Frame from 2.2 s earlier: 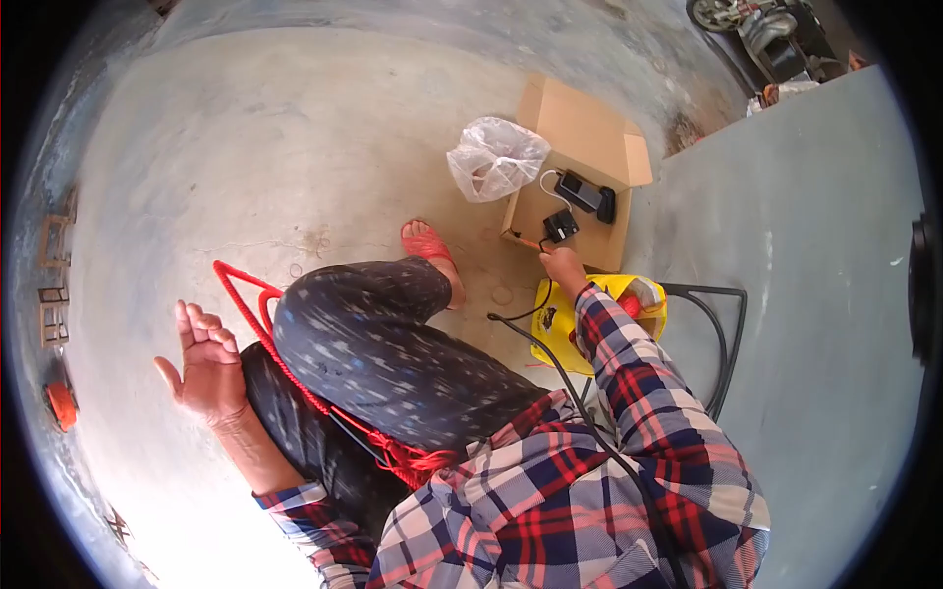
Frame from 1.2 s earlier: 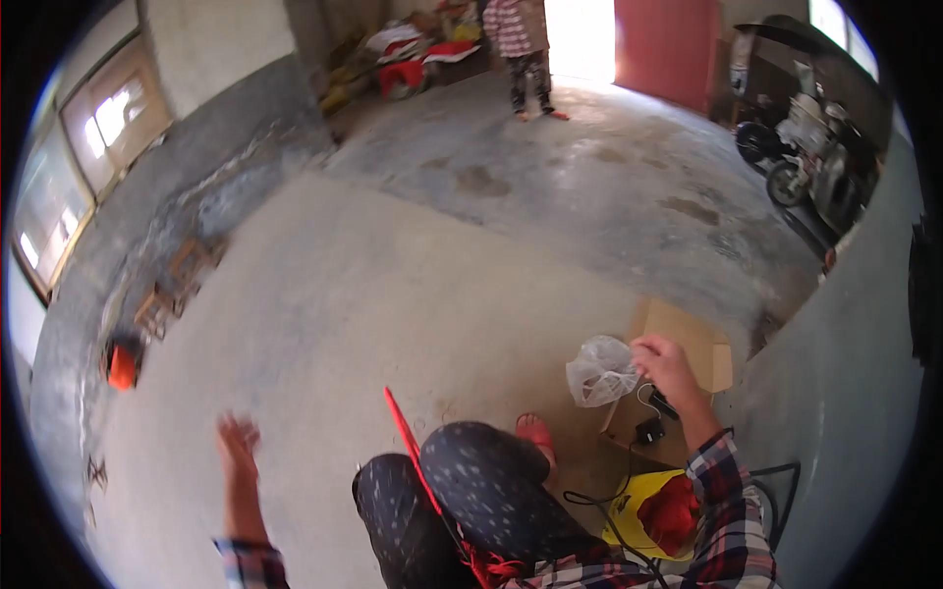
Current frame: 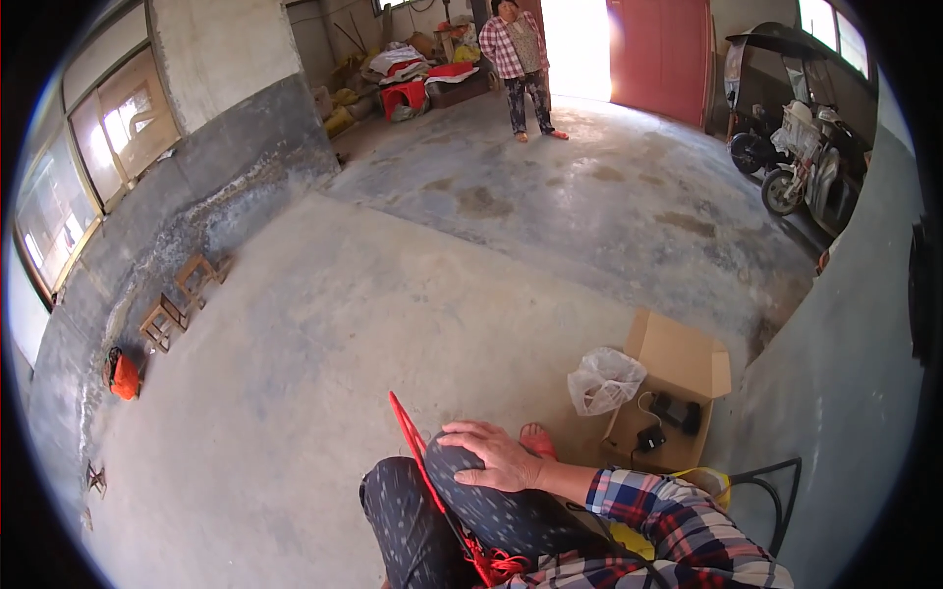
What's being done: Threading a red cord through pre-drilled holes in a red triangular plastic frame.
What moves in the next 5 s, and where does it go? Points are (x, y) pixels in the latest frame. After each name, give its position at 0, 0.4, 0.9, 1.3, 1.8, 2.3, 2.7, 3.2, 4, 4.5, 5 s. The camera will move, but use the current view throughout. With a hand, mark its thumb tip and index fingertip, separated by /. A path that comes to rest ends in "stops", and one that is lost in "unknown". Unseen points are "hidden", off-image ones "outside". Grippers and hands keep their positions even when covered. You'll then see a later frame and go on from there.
bundle of red cord: (504, 564) (504, 564) (504, 564) (504, 564) (504, 564) (504, 564) (504, 564) (496, 552) (501, 487) (542, 447) (567, 424)
left hand: (358, 403)/(368, 399) (351, 491)/(362, 487) (349, 472)/(345, 462) (465, 551)/(452, 529) (480, 553)/(463, 528) (469, 539)/(478, 527) (448, 524)/(458, 515) (445, 524)/(454, 511) (452, 528)/(465, 514) (462, 530)/(477, 518) (462, 530)/(470, 508)
right hand: (459, 477)/(444, 438) (458, 462)/(444, 422) (457, 459)/(444, 422) (459, 452)/(445, 415) (459, 449)/(447, 412) (467, 458)/(458, 425) (493, 528)/(484, 516) (491, 519)/(486, 512) (528, 419)/(522, 418) (568, 398)/(548, 410) (569, 385)/(556, 394)

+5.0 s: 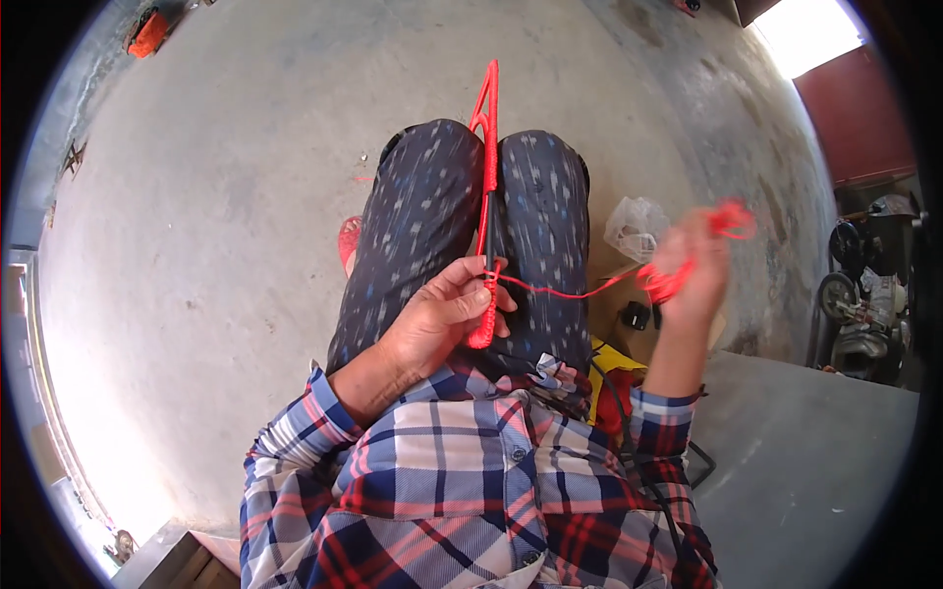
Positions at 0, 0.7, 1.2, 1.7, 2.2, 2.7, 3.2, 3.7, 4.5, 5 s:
red cord-wrapped frame with inner ring: (488, 206) (492, 210) (538, 194) (608, 127) (569, 97) (534, 63) (510, 34) (502, 50) (503, 91) (480, 124)
bundle of red cord: (693, 253) (585, 300) (570, 253) (698, 201) (663, 192) (642, 195) (627, 189) (620, 243) (694, 316) (688, 331)
left hand: (489, 290)/(504, 268) (494, 303)/(508, 289) (558, 364)/(555, 333) (584, 236)/(580, 158) (589, 139)/(562, 162) (581, 89)/(543, 108) (572, 109)/(536, 122) (544, 130)/(509, 142) (527, 134)/(515, 147) (496, 157)/(487, 170)
right hand: (702, 221)/(687, 217) (565, 297)/(575, 318) (542, 250)/(536, 262) (673, 176)/(659, 205) (646, 169)/(612, 193) (626, 167)/(594, 186) (613, 162)/(587, 177) (605, 218)/(597, 241) (709, 297)/(694, 302) (713, 316)/(700, 314)

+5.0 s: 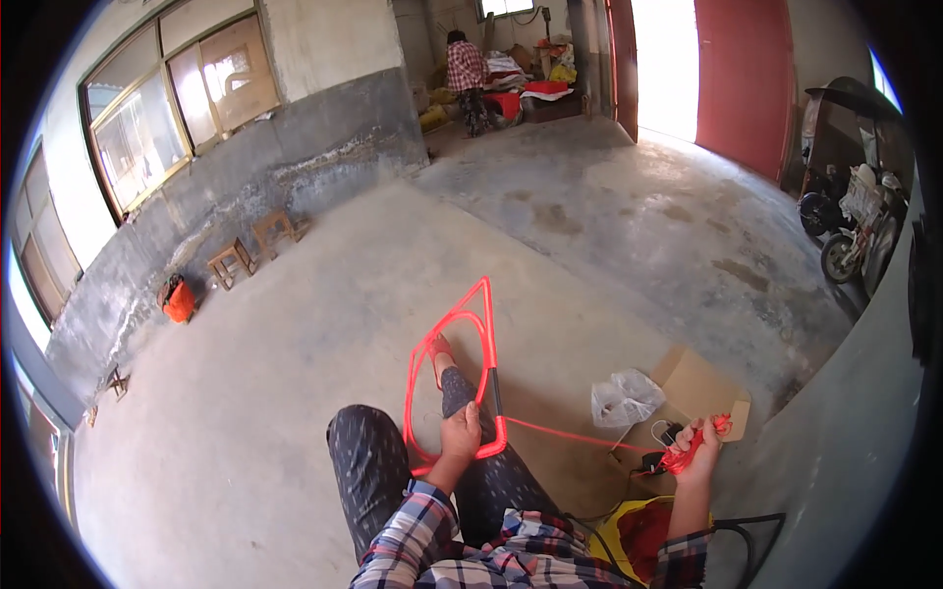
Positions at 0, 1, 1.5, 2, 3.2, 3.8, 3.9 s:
red cord-wrapped frame with inner ring: (454, 380) (509, 381) (508, 393) (507, 394) (500, 384) stops
bundle of red cord: (694, 445) (575, 447) (459, 475) (515, 445) (668, 466) (518, 444) (520, 443)
left hand: (472, 402)/(472, 413) (536, 459)/(533, 448) (475, 475)/(481, 467) (505, 447)/(504, 442) (524, 428)/(519, 417) (505, 428)/(507, 439) (508, 427)/(510, 438)
right hand: (712, 415)/(697, 424) (574, 436)/(556, 472) (552, 495)/(525, 493) (524, 456)/(526, 448) (688, 434)/(685, 450) (527, 446)/(527, 427) (529, 444)/(529, 425)

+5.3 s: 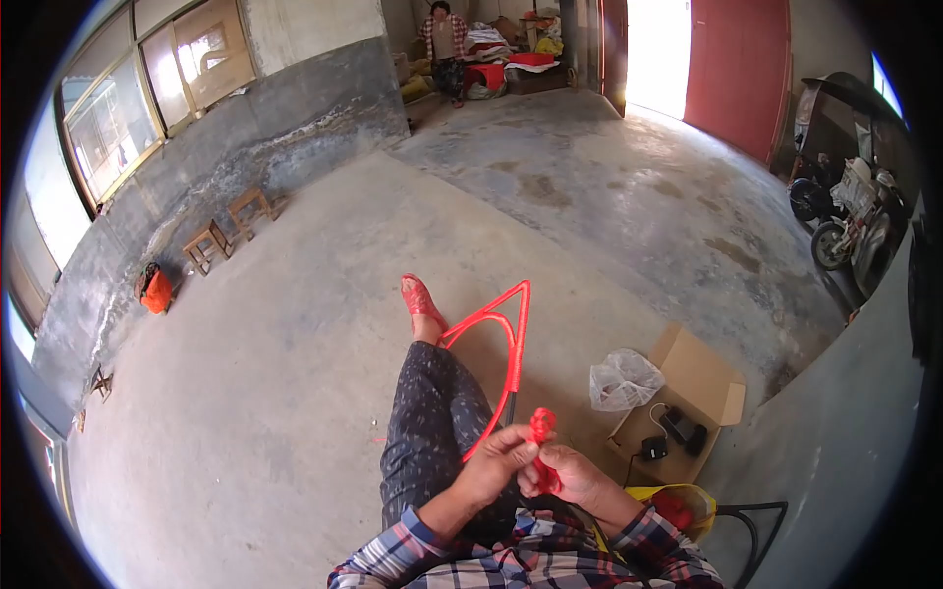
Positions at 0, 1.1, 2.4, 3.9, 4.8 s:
red cord-wrapped frame with inner ring: (489, 371) (506, 382) (504, 386) stops
bundle of red cord: (544, 449) (703, 429) (659, 420) (486, 427) (541, 437)
left hand: (529, 443)/(540, 435) (511, 438)/(508, 408) (546, 441)/(541, 446) (489, 418)/(490, 430) (504, 430)/(518, 430)
right hand: (543, 446)/(525, 466) (713, 399)/(706, 407) (657, 392)/(654, 401) (529, 438)/(532, 424) (544, 430)/(540, 441)

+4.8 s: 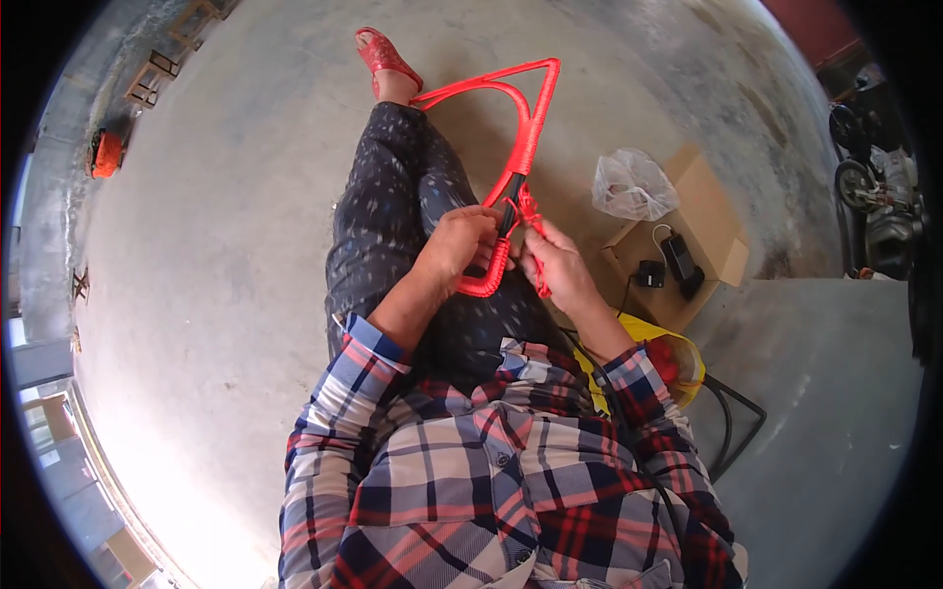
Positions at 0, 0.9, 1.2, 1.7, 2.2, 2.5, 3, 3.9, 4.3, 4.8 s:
red cord-wrapped frame with inner ring: (494, 169) (492, 170) (493, 172) (484, 155) (484, 155) (488, 165) (488, 167) (480, 157) (480, 157) (486, 149)
bundle of red cord: (535, 236) (548, 239) (563, 263) (523, 263) (492, 225) (675, 286) (540, 248) (485, 229) (465, 233) (504, 248)
left hand: (487, 220)/(504, 222) (490, 221)/(516, 233) (491, 241)/(513, 240) (518, 250)/(532, 232) (481, 233)/(489, 208) (485, 234)/(486, 198) (492, 243)/(495, 205) (484, 224)/(475, 231) (467, 211)/(468, 214) (495, 222)/(499, 239)
right hand: (540, 227)/(533, 242) (541, 236)/(537, 253) (556, 260)/(553, 277) (531, 274)/(506, 293) (504, 241)/(498, 226) (696, 276)/(692, 264) (537, 242)/(530, 226) (517, 247)/(509, 231) (503, 244)/(505, 240) (503, 262)/(508, 231)

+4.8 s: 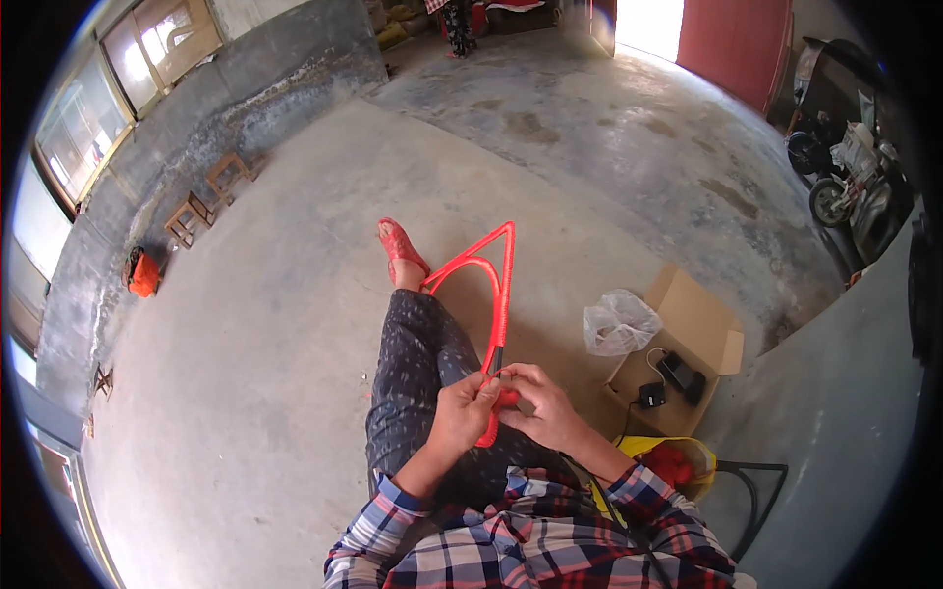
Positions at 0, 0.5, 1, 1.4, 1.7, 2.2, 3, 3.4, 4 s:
bundle of red cord: (504, 399) (666, 353) (547, 396) (554, 405) (504, 394) (430, 359) (617, 376) (549, 398) (570, 401)
left hand: (494, 380)/(499, 392) (490, 373)/(492, 381) (488, 386)/(502, 389) (510, 415)/(511, 404) (500, 395)/(514, 387) (435, 360)/(446, 353) (485, 389)/(486, 361) (495, 395)/(496, 369) (509, 402)/(505, 371)
right hand: (505, 410)/(506, 385) (666, 333)/(658, 347) (545, 400)/(544, 407) (566, 389)/(551, 416) (538, 397)/(512, 412) (530, 380)/(519, 389) (648, 371)/(645, 370) (537, 384)/(538, 381) (558, 414)/(553, 400)

